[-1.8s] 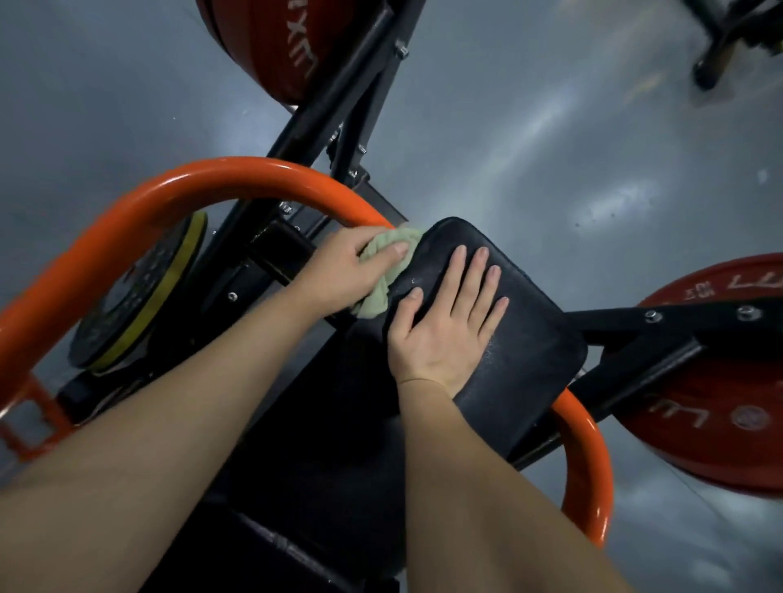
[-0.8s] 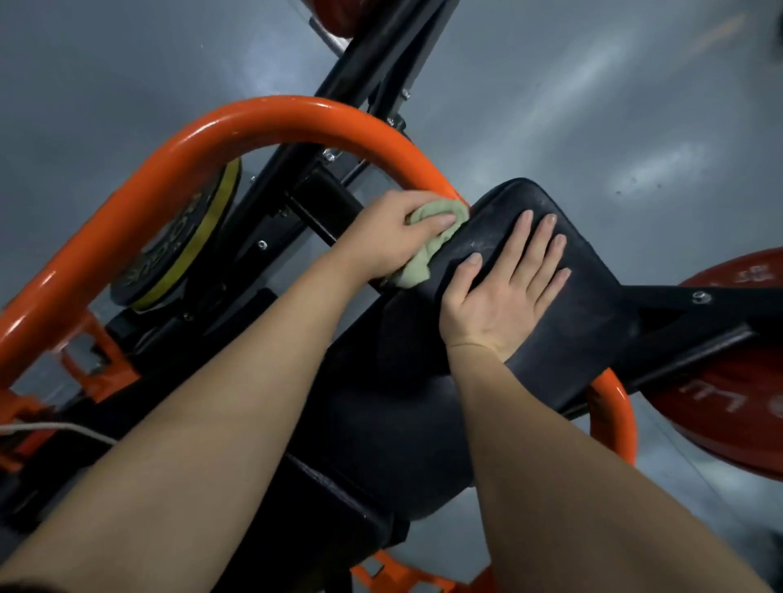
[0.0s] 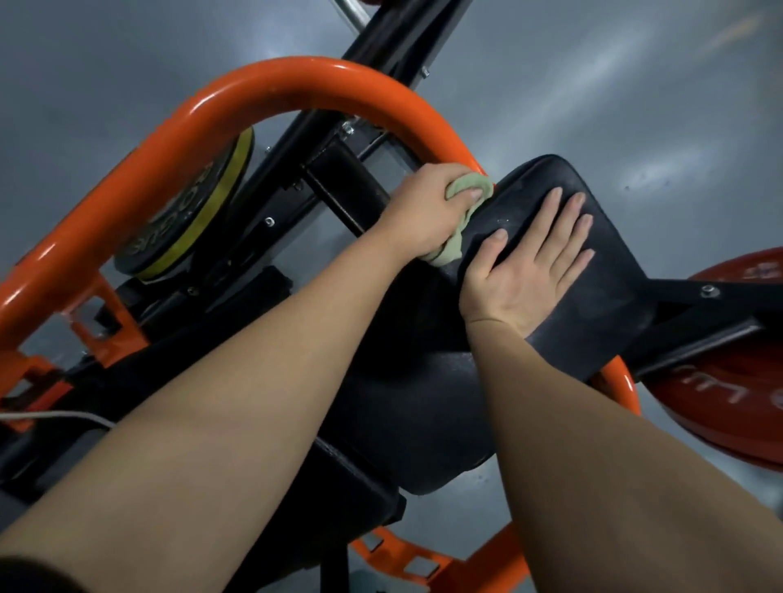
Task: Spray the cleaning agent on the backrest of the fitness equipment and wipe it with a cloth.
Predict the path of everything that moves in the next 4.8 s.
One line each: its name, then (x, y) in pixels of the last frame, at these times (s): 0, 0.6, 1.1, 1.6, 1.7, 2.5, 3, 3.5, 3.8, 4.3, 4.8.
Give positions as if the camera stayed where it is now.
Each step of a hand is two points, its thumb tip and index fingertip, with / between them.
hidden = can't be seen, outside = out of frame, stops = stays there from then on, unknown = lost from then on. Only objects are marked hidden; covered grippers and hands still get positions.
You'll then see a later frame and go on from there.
light green cloth: (462, 210) (358, 291) (314, 340) (371, 293) (367, 291) (358, 297) (521, 177) (484, 214) (519, 196) (556, 165) (413, 259)
left hand: (474, 193)/(481, 190) (363, 279)/(363, 291) (324, 323)/(319, 341) (368, 262)/(355, 288) (357, 264)/(348, 290) (351, 267)/(355, 295) (520, 118)/(504, 159) (476, 159)/(464, 193) (513, 132)/(492, 170) (544, 105)/(530, 145) (419, 228)/(415, 258)

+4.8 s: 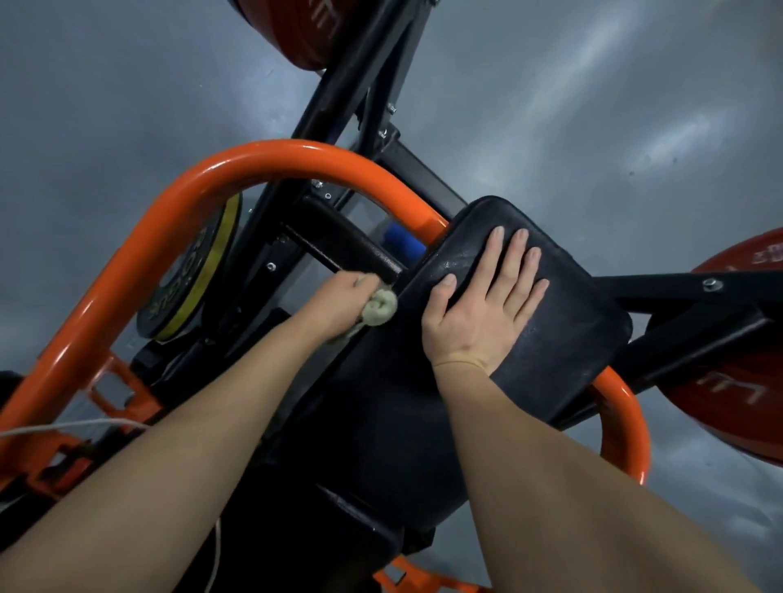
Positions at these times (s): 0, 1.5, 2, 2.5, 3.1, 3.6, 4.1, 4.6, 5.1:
light green cloth: (378, 307) (352, 342) (323, 361) (274, 424) (319, 359) (378, 296) (341, 329) (387, 315) (374, 381)
left hand: (381, 276)/(379, 306) (353, 317)/(337, 349) (325, 314)/(324, 339) (295, 400)/(280, 421) (333, 335)/(329, 363) (392, 273)/(394, 284) (354, 305)/(360, 318) (398, 331)/(373, 295) (364, 413)/(362, 372)
right hand: (455, 279)/(510, 236) (456, 279)/(509, 236) (458, 279)/(513, 237) (457, 279)/(512, 235) (458, 278)/(513, 236) (456, 279)/(510, 237) (457, 279)/(510, 237) (456, 281)/(508, 238) (442, 326)/(473, 281)

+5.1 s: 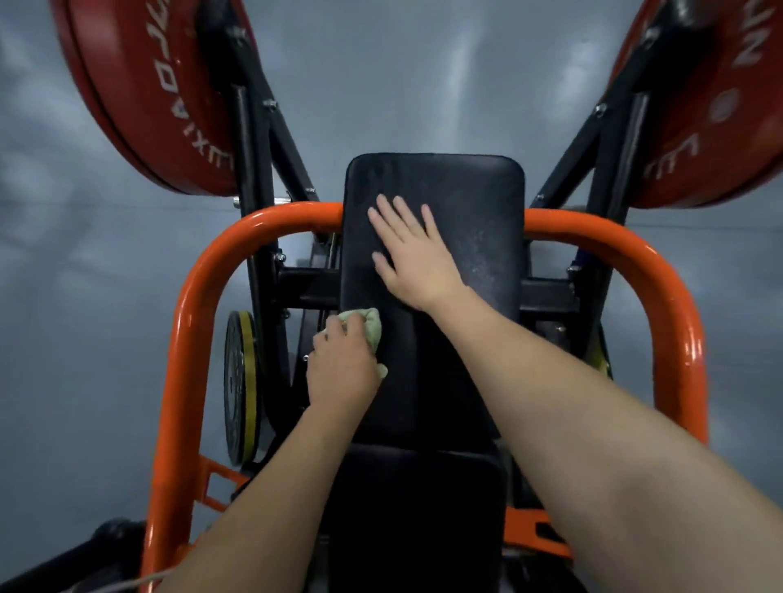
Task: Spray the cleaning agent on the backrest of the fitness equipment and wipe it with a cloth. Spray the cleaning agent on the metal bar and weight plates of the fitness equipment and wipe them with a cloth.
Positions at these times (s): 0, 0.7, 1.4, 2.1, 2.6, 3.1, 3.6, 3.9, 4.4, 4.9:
light green cloth: (368, 328) outside outside outside outside outside outside outside outside outside
left hand: (377, 355)/(356, 327) outside outside outside outside outside outside unknown
right hand: (381, 253)/(380, 212) outside outside outside outside outside outside unknown

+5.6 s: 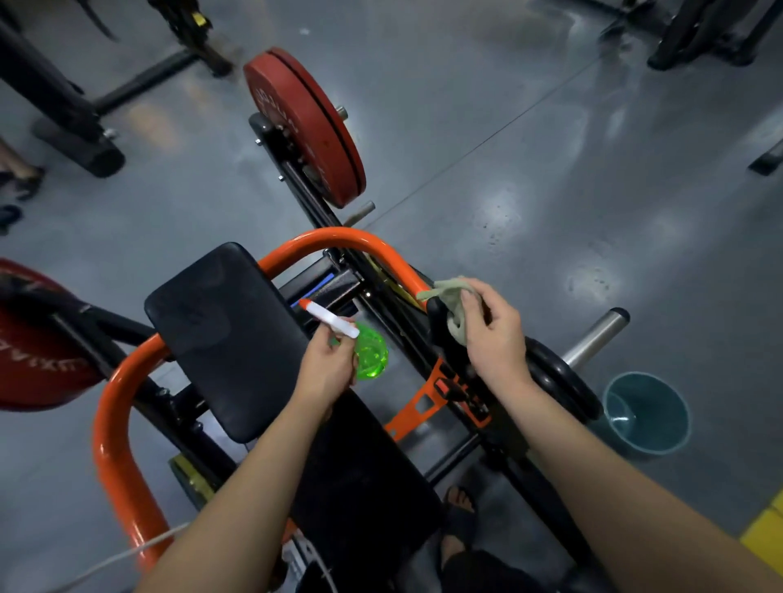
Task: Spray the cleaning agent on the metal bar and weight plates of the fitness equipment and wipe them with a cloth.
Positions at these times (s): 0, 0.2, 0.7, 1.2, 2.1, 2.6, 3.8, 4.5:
light green cloth: (451, 306) (437, 314) (447, 314) (423, 341) (430, 329) stops
green spray bottle with white and orange nozzle: (352, 339) (356, 327) (352, 324) (333, 316) (376, 337) (350, 358) (341, 352) (332, 353)
left hand: (352, 328)/(359, 323) (359, 321)/(364, 319) (349, 317)/(356, 311) (336, 313)/(340, 311) (380, 336)/(385, 340) (351, 362)/(357, 353) (342, 352)/(348, 360) (338, 346)/(336, 345)
right hand: (467, 294)/(451, 289) (446, 277)/(434, 276) (450, 286)/(436, 290) (461, 278)/(458, 286) (422, 339)/(428, 315) (428, 330)/(429, 331) (429, 328)/(428, 325) (432, 335)/(431, 314)

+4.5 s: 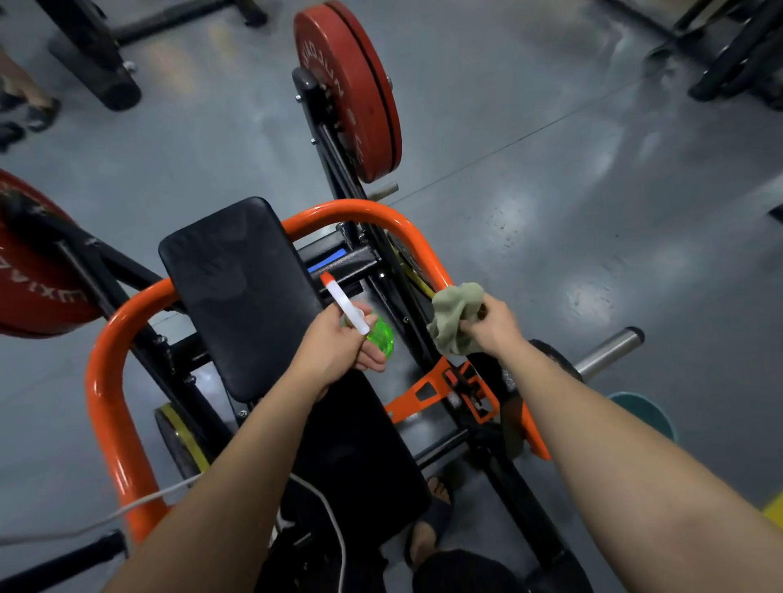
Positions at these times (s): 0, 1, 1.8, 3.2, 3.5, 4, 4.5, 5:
light green cloth: (455, 317) (462, 293) (455, 313) (531, 293) (548, 345) (475, 338) (478, 326) (481, 360)
green spray bottle with white and orange nozzle: (365, 325) (365, 302) (374, 307) (391, 260) (453, 243) (464, 253) (469, 251) (475, 259)
left hand: (372, 319)/(369, 318) (379, 279)/(378, 280) (388, 284)/(388, 286) (416, 256)/(409, 247) (497, 253)/(459, 229) (485, 264)/(460, 246) (490, 268)/(480, 243) (489, 277)/(488, 247)
right hand: (458, 324)/(459, 302) (458, 292)/(460, 277) (453, 318)/(455, 299) (578, 275)/(561, 280) (522, 345)/(516, 354) (451, 368)/(475, 338) (451, 341)/(494, 338) (474, 368)/(521, 348)

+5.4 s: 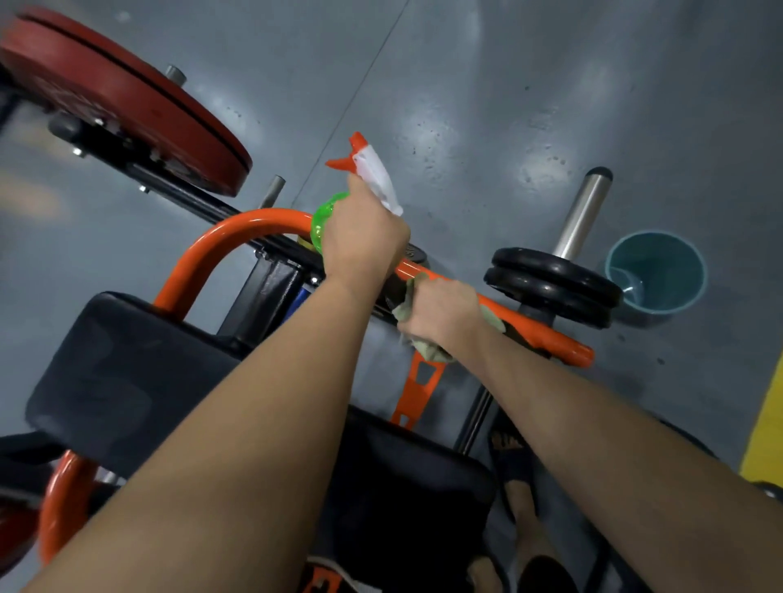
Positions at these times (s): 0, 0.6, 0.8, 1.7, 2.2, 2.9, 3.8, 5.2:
light green cloth: (426, 328) (492, 348) (498, 357) (518, 357) (523, 358) (522, 346) (513, 352) (575, 383)
green spray bottle with white and orange nozzle: (349, 205) (374, 189) (370, 198) (384, 192) (386, 191) stops
left hand: (379, 216)/(356, 181) (404, 200)/(382, 192) (403, 211)/(382, 187) (413, 196)/(379, 199) (416, 195)/(382, 193) (420, 192)/(384, 194) (414, 194)/(381, 196) (418, 197)/(387, 206)
right hand: (403, 308)/(421, 289) (483, 349)/(497, 320) (496, 362)/(514, 344) (514, 381)/(538, 372) (532, 384)/(556, 358) (503, 370)/(527, 343) (492, 367)/(529, 352) (587, 416)/(596, 393)

